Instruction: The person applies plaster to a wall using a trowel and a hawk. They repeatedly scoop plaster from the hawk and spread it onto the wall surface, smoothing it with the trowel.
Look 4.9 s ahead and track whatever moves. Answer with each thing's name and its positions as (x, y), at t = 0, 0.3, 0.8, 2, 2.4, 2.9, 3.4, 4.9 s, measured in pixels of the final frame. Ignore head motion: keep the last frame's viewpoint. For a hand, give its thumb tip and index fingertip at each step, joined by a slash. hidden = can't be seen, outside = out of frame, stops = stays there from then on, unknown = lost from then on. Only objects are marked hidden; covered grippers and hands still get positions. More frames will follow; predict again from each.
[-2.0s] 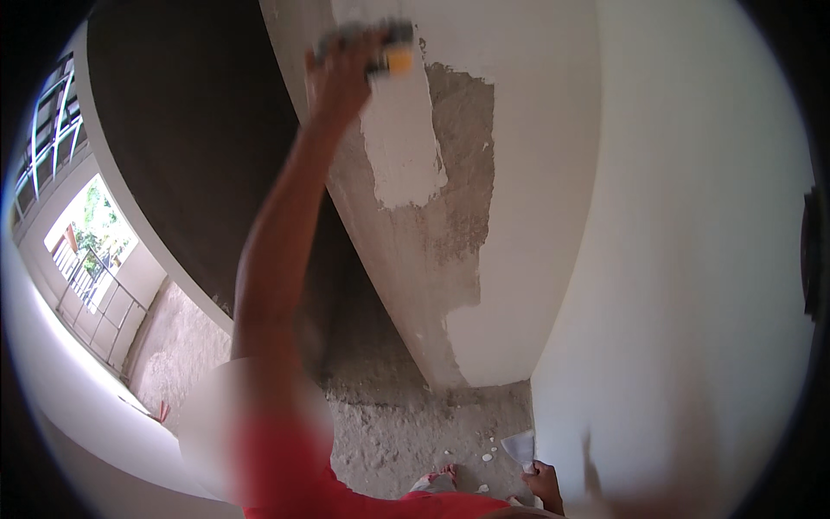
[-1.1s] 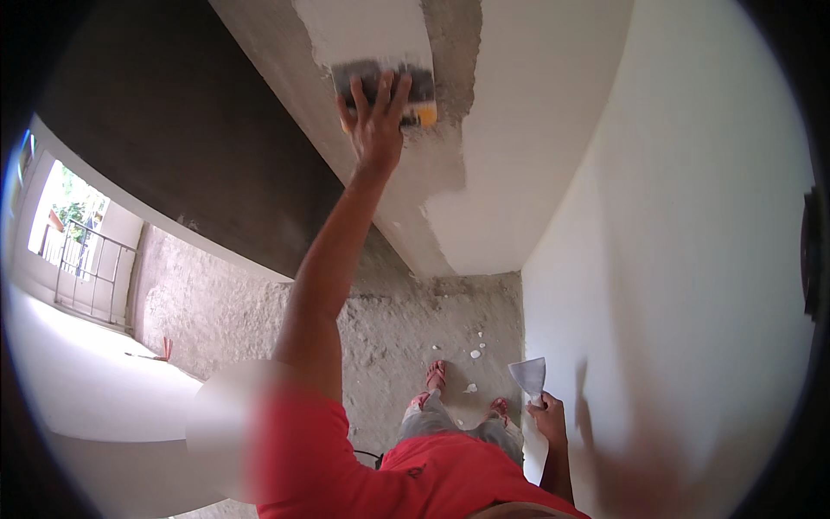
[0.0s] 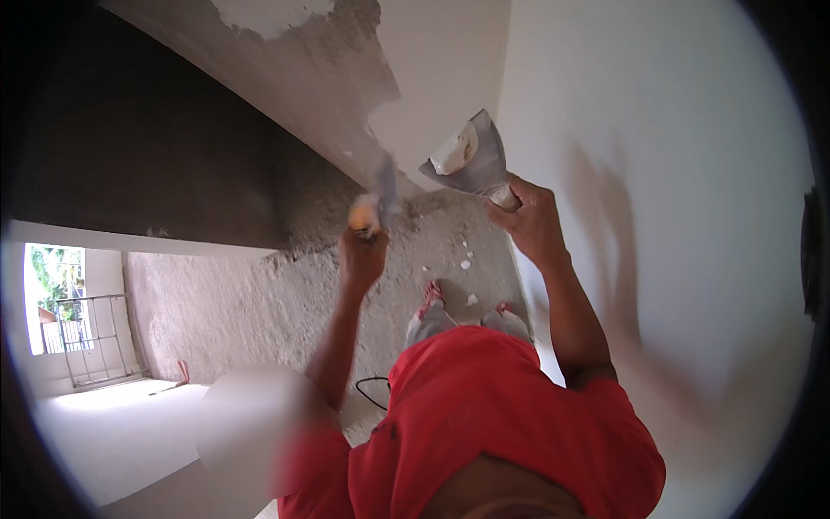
wide plastering scraper with yellow grip: (375, 204) (401, 211) hidden outside outside (278, 0) (306, 51) (311, 82)
small metal putty knife: (473, 161) (439, 173) (482, 234) (513, 239) (514, 241) (504, 245) (528, 260) (527, 229)
right hand: (487, 208)/(493, 191) (467, 188)/(454, 156) (488, 259)/(493, 250) (516, 267)/(518, 262) (511, 267)/(518, 268) (504, 273)/(515, 278) (528, 285)/(539, 289) (527, 256)/(534, 262)

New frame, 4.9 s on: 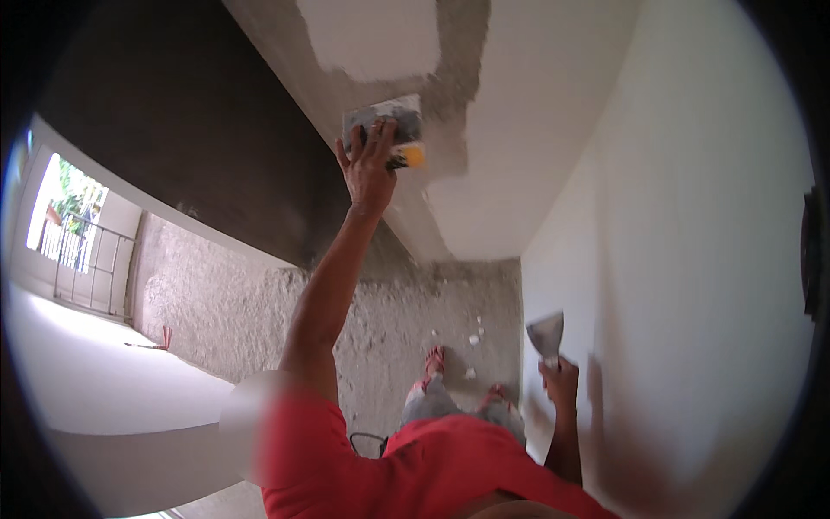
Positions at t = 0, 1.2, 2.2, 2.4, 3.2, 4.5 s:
wide plastering scraper with yellow grip: (385, 134) (430, 317) hidden hidden outside (400, 147)
small metal putty knife: (547, 339) (490, 293) (506, 328) (503, 326) (521, 336) (537, 366)
left hand: (386, 160)/(394, 121) (413, 328)/(416, 307) unknown
right hand: (539, 365)/(544, 371) (500, 305)/(498, 278) (502, 358)/(510, 350) (494, 360)/(502, 348) (514, 361)/(518, 358) (530, 388)/(534, 391)

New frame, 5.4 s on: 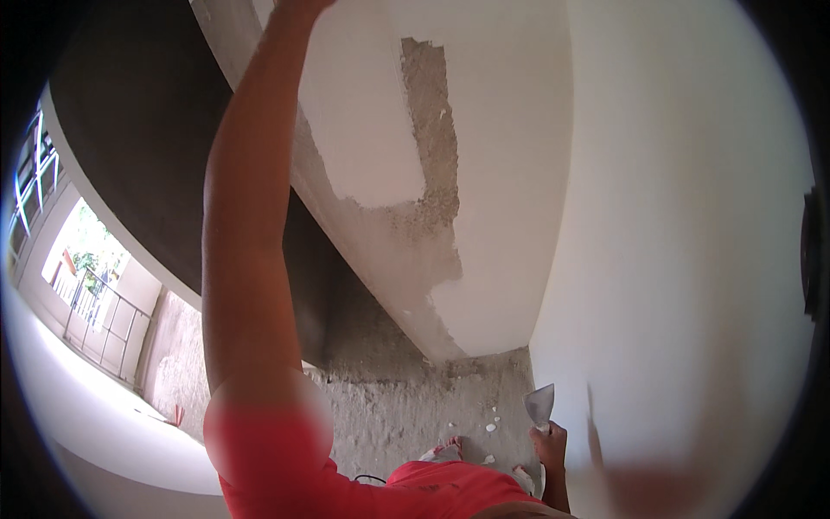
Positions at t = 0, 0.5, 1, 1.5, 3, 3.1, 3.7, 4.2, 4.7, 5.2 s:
wide plastering scraper with yellow grip: (388, 220) (386, 200) (374, 207) (364, 214) hidden hidden (368, 220) (343, 169) (319, 117) (364, 216)
small metal putty knife: (541, 406) (548, 415) (534, 414) (543, 426) (528, 416) (528, 418) (538, 421) (530, 411) (528, 414) (536, 418)
left hand: outside (377, 215)/(393, 184) (251, 52)/(262, 9) (362, 230)/(370, 196) (301, 19)/outside (307, 35)/outside (363, 236)/(374, 203) outside (304, 128)/(311, 88) (360, 235)/(370, 200)
right hand: (532, 431)/(535, 433) (541, 439)/(545, 443) (528, 442)/(531, 442) (539, 448)/(542, 451) (524, 447)/(527, 446) (526, 447)/(529, 446) (536, 445)/(539, 446) (526, 438)/(529, 440) (527, 440)/(530, 441) (534, 443)/(539, 442)

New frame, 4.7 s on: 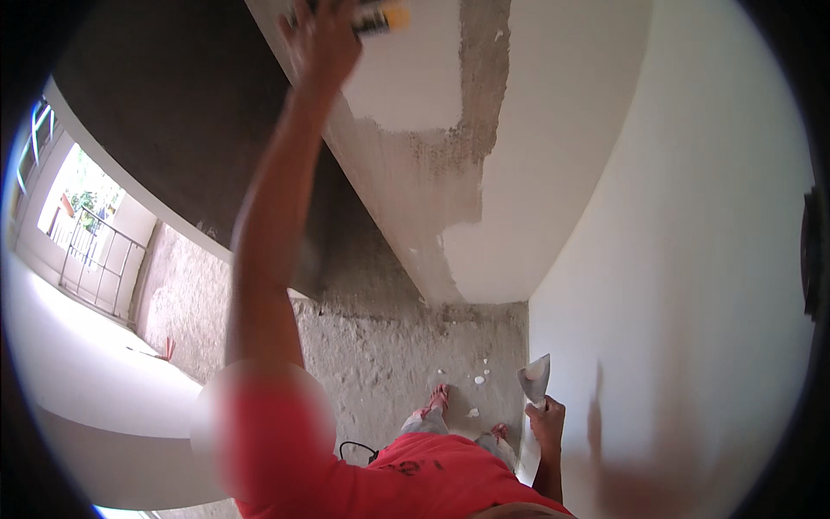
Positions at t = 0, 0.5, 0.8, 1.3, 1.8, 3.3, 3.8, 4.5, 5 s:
wide plastering scraper with yellow grip: (357, 10) (395, 132) outside (409, 81) (439, 264) outside outside outside outside
small metal putty knife: (536, 380) (541, 385) (531, 376) (538, 379) (544, 355) (506, 365) (518, 374) stops
left hand: (336, 22)/outside (386, 154)/(406, 113) unknown
right hand: (530, 409)/(532, 409) (535, 412)/(539, 411) (527, 406)/(532, 405) (532, 407)/(534, 403) (536, 385)/(543, 378) (501, 388)/(508, 381) (512, 400)/(519, 396) (519, 398)/(525, 399) (515, 393)/(520, 395)

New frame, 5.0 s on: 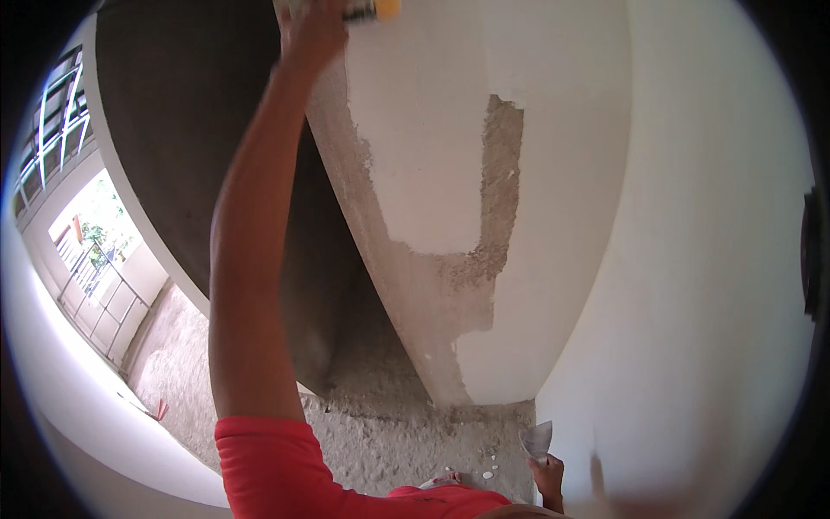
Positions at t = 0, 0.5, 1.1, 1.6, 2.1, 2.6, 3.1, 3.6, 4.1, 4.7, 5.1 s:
wide plastering scraper with yellow grip: (353, 6) (389, 132) (426, 262) (424, 223) (422, 182) (457, 360) (461, 390) (462, 335) (406, 4) (435, 116) (449, 181)
small metal putty knife: (537, 442) (541, 449) (554, 455) (551, 444) (554, 441) (545, 403) (550, 376) (523, 378) (522, 440) (531, 436) (547, 442)
left hand: (340, 25)/outside (361, 56)/(381, 22) (415, 276)/(435, 244) outside (404, 204)/(425, 165) (463, 389)/(448, 366) (467, 413)/(470, 398) (458, 352)/(454, 330) (389, 20)/outside outside (434, 198)/(460, 166)
right hand: (533, 463)/(538, 465) (534, 469)/(540, 470) (545, 474)/(552, 478) (541, 462)/(545, 468) (548, 461)/(553, 464) (546, 427)/(555, 424) (548, 408)/(555, 389) (536, 399)/(541, 378) (519, 464)/(528, 451) (529, 457)/(536, 460) (545, 462)/(550, 463)

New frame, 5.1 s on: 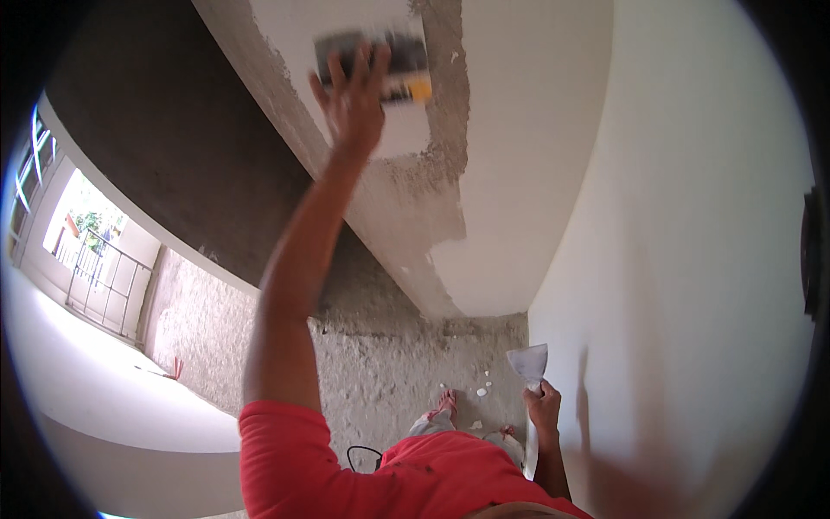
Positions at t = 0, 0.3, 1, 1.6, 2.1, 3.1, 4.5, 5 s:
wide plastering scraper with yellow grip: (373, 66) (384, 165) (385, 169) (387, 172) outside (340, 99) (396, 186) (364, 122)
left hand: (359, 89)/(384, 47) (369, 174)/(395, 138) outside (371, 181)/(391, 146) unknown

